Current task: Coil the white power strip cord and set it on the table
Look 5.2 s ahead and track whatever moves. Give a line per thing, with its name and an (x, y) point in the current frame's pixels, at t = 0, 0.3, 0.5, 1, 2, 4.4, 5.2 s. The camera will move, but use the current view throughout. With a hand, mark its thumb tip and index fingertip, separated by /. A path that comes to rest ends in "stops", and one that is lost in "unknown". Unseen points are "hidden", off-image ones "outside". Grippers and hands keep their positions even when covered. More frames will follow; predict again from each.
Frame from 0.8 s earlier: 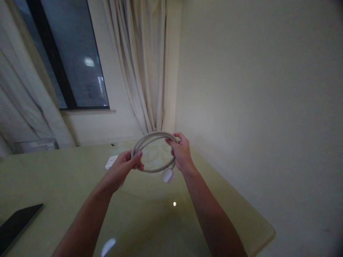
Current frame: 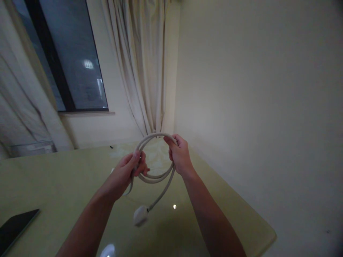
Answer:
white power strip with cord: (153, 163) (159, 156) (160, 153) (168, 148) (147, 147) (180, 157) (182, 159)
left hand: (140, 149)/(145, 160) (153, 156)/(155, 156) (158, 167)/(159, 163) (152, 163)/(156, 173) (132, 144)/(138, 150) (160, 182)/(161, 177) (149, 191)/(152, 186)
right hand: (164, 135)/(167, 142) (175, 129)/(179, 138) (176, 129)/(180, 138) (185, 128)/(188, 141) (164, 143)/(163, 150) (192, 153)/(193, 154) (142, 197)/(144, 190)

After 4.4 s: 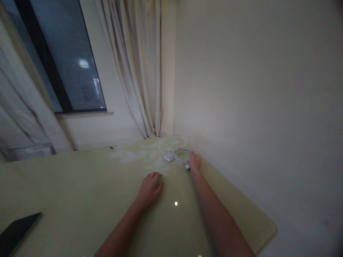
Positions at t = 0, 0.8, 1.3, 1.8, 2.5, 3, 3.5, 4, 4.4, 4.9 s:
left hand: (161, 182)/(162, 176) (150, 191)/(154, 186) (145, 203)/(150, 203) (147, 193)/(151, 189) (147, 186)/(149, 192) (145, 187)/(144, 193) (145, 185)/(143, 193) (146, 184)/(144, 194) (146, 183)/(141, 194) (146, 183)/(141, 196)
right hand: (193, 152)/(193, 153) (144, 198)/(146, 190) (142, 204)/(143, 202) (145, 201)/(142, 195) (145, 194)/(147, 183) (142, 191)/(145, 187) (142, 190)/(146, 188) (145, 184)/(149, 184) (161, 168)/(160, 169) (191, 156)/(196, 155)

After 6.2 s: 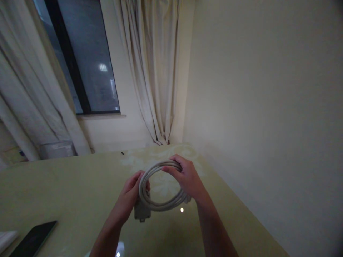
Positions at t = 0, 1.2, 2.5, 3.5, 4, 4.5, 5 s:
white power strip with cord: (161, 188) (162, 192) (126, 176) (130, 189) (126, 184) (131, 184) (146, 196)
left hand: (146, 175)/(147, 186) (152, 179)/(149, 187) unknown
right hand: (161, 167)/(167, 168) (165, 163)/(161, 167) (166, 174)/(167, 177) (193, 150)/(187, 147) (189, 160)/(183, 157) (164, 167)/(161, 170) (198, 145)/(191, 146)

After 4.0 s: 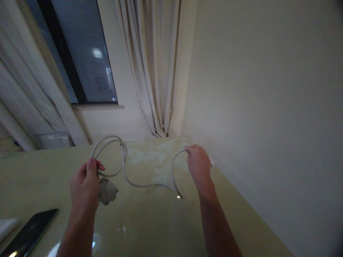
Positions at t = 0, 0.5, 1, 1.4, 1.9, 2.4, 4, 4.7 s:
white power strip with cord: (126, 173) (132, 174) (147, 185) (156, 191) (150, 175) (138, 171) (138, 173) (148, 172)
left hand: (95, 159)/(102, 166) (110, 158)/(111, 166) (120, 161)/(124, 171) (142, 168)/(143, 176) (128, 164)/(135, 164) (123, 155)/(130, 157) (128, 157)/(129, 170) (155, 173)/(155, 166)
right hand: (190, 152)/(183, 148) (164, 158)/(162, 161) (200, 137)/(193, 138) (218, 140)/(208, 138) (208, 140)/(207, 134) (149, 162)/(149, 157) (156, 166)/(150, 164) unknown

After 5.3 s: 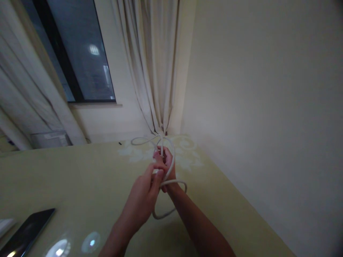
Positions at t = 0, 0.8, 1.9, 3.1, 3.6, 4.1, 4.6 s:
white power strip with cord: (162, 171) (127, 167) (167, 167) (159, 171) (144, 183) stops
left hand: (162, 170)/(164, 170) (127, 158)/(128, 164) (149, 181)/(145, 189) unknown
right hand: (154, 152)/(154, 149) (129, 192)/(126, 174) (200, 130)/(196, 133) (247, 134)/(232, 134) (174, 211)/(167, 208) (171, 200)/(174, 202) (171, 194)/(166, 189)

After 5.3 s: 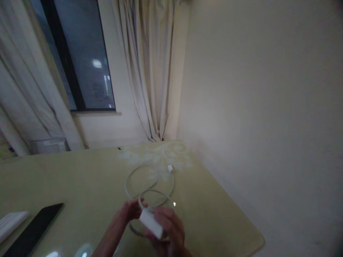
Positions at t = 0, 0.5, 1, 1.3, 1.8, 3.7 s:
white power strip with cord: (150, 198) (137, 192) (136, 177) (138, 173) (139, 173) (145, 178)
left hand: (131, 203)/(144, 198) (109, 171)/(111, 169) (103, 174)/(100, 173) (101, 177)/(99, 175) (113, 172)/(114, 171) (89, 163)/(94, 164)
right hand: (147, 234)/(151, 214) (155, 207)/(153, 206) (156, 191)/(159, 188) (162, 184)/(163, 183) (162, 182)/(162, 183) (178, 173)/(182, 172)

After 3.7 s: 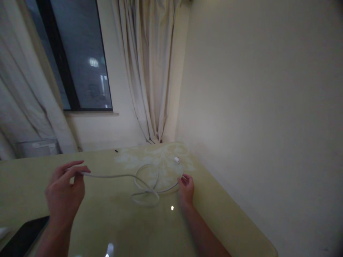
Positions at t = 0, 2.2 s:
white power strip with cord: (145, 184) (160, 175)
left hand: (82, 169)/(88, 170) (149, 165)/(148, 171)
right hand: (179, 177)/(183, 176) (148, 167)/(145, 163)

